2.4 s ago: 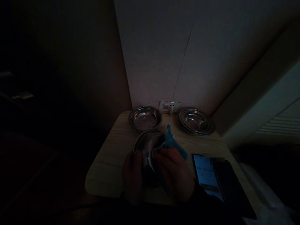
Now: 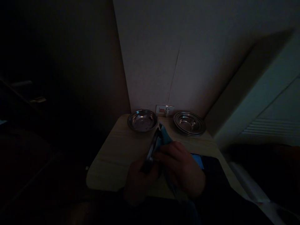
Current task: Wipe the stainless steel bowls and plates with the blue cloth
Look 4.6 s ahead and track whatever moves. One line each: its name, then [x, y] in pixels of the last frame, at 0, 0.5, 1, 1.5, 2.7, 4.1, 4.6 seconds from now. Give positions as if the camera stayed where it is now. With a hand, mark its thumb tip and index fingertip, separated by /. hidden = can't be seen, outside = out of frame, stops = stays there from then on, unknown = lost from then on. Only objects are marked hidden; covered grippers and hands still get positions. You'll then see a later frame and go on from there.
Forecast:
stainless steel bowl: [152, 154] [152, 158] [153, 157] [154, 157] [152, 157] [153, 162] [151, 160]
blue cloth: [164, 142] [161, 137] [161, 131] [160, 133] [163, 144] [158, 137] [162, 142]
left hand: [156, 165]/[158, 162] [157, 166]/[157, 167] [156, 166]/[157, 165] [158, 164]/[158, 159] [145, 158]/[149, 151] [144, 161]/[146, 156] [144, 160]/[149, 154]
right hand: [159, 161]/[152, 156] [155, 161]/[149, 155] [155, 159]/[149, 153] [156, 158]/[149, 154] [161, 156]/[154, 150] [159, 152]/[150, 150] [162, 157]/[152, 153]

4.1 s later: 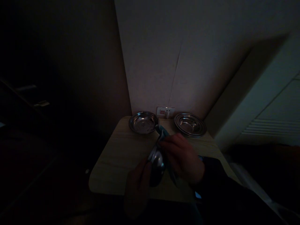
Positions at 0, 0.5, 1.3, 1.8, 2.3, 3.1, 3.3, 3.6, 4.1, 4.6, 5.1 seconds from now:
stainless steel bowl: [157, 162] [155, 160] [155, 160] [155, 159] [153, 167] [156, 160] [156, 160] [156, 161] [155, 165] [154, 161] [148, 159]
blue cloth: [163, 137] [167, 142] [164, 130] [162, 128] [160, 133] [170, 144] [168, 146] [168, 141] [165, 133] [173, 152] [166, 153]
left hand: [149, 162]/[150, 157] [149, 160]/[153, 154] [147, 163]/[150, 158] [145, 165]/[148, 159] [144, 164]/[148, 160] [144, 167]/[147, 161] [145, 167]/[148, 162] [147, 167]/[150, 163] [148, 168]/[151, 164] [139, 168]/[141, 166] [143, 159]/[142, 162]
right hand: [164, 153]/[155, 150] [167, 157]/[157, 153] [159, 155]/[149, 153] [160, 149]/[151, 148] [156, 154]/[147, 153] [169, 141]/[165, 140] [167, 156]/[161, 154] [166, 151]/[159, 151] [159, 152]/[153, 153] [170, 137]/[168, 139] [158, 171]/[152, 165]

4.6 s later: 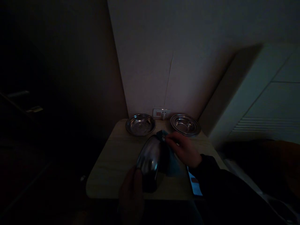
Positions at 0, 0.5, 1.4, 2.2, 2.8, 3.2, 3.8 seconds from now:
stainless steel bowl: [151, 162] [146, 161] [150, 166] [154, 170] [147, 165] [142, 165] [142, 166]
blue cloth: [169, 153] [162, 153] [163, 147] [163, 144] [166, 162] [166, 160] [165, 155]
left hand: [137, 170]/[139, 169] [140, 162]/[140, 164] [149, 168]/[145, 171] [156, 174]/[151, 175] [139, 168]/[135, 163] [137, 163]/[134, 165] [138, 163]/[135, 165]
right hand: [166, 139]/[164, 140] [156, 171]/[150, 167] [159, 154]/[153, 155] [163, 156]/[157, 159] [166, 155]/[163, 152] [152, 174]/[146, 171] [151, 159]/[146, 159]

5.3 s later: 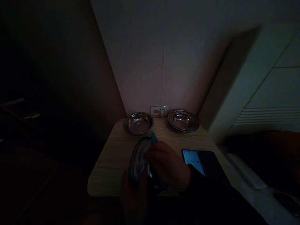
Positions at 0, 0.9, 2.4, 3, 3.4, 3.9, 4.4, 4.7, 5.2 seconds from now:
stainless steel bowl: [144, 165] [140, 162] [140, 158] [143, 162] [141, 160] stops
blue cloth: [155, 141] [164, 152] [162, 152] [167, 152] [164, 146] [167, 151] [164, 150] [163, 146] [162, 144]
left hand: [143, 165]/[138, 165] [127, 159]/[128, 162] [134, 157]/[132, 162] [132, 162]/[129, 164] [133, 162]/[129, 164] [135, 163]/[130, 165] [135, 164]/[130, 166] [135, 165]/[130, 167] [138, 165]/[131, 167]
right hand: [150, 153]/[144, 156] [164, 166]/[160, 163] [145, 169]/[140, 171] [152, 164]/[148, 167] [151, 161]/[148, 164] [151, 157]/[148, 159] [150, 157]/[146, 160] [150, 153]/[147, 156] [150, 151]/[146, 153]

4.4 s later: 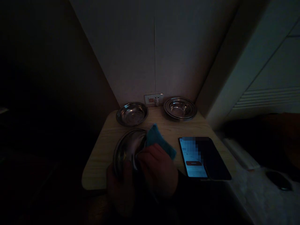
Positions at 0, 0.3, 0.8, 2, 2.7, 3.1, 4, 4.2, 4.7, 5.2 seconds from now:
stainless steel bowl: [132, 155] [133, 155] [133, 156] [134, 156] [134, 157] [133, 158] [132, 161] [131, 162] [130, 157] [129, 152]
blue cloth: [157, 141] [156, 136] [155, 134] [151, 138] [148, 154] [161, 153] [151, 144] [150, 144] [149, 150] [145, 151]
left hand: [127, 157]/[122, 160] [127, 159]/[122, 160] [129, 159]/[123, 161] [130, 158]/[126, 160] [124, 160]/[122, 160] [118, 159]/[122, 157] [123, 158]/[125, 153] [124, 159]/[124, 155] [125, 165]/[124, 160] [123, 156]/[123, 157]
right hand: [141, 149]/[138, 153] [142, 145]/[139, 148] [142, 143]/[138, 145] [141, 155]/[135, 157] [144, 138]/[141, 139] [164, 136]/[163, 137] [148, 163]/[142, 142] [145, 164]/[137, 155] [147, 167]/[140, 159] [136, 162]/[127, 155]

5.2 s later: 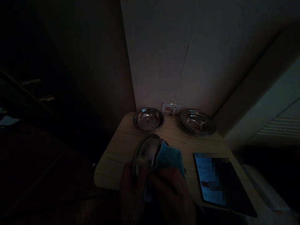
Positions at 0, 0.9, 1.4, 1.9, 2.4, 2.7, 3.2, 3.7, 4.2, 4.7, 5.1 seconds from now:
stainless steel bowl: [148, 159] [157, 172] [163, 175] [162, 174] [161, 164] [159, 163] [155, 162] hidden hidden hidden [158, 170]
blue cloth: [168, 162] [164, 142] [165, 140] [164, 139] [176, 148] [180, 151] [168, 155] [166, 149] [167, 142] [166, 154] [163, 147]
left hand: [144, 161]/[140, 162] [149, 173]/[149, 165] [154, 172]/[155, 164] [152, 174]/[152, 167] [147, 180]/[144, 172] [141, 189]/[141, 177] [146, 186]/[147, 176] [154, 176]/[155, 166] [157, 175]/[158, 168] [159, 176]/[159, 169] [154, 175]/[157, 169]
right hand: [158, 171]/[150, 162] [162, 166]/[151, 158] [166, 166]/[156, 158] [165, 160]/[154, 155] [176, 133]/[172, 130] [187, 141]/[182, 138] [167, 165]/[163, 159] [166, 155]/[163, 155] [164, 155]/[163, 156] [167, 151]/[164, 152] [165, 155]/[162, 156]

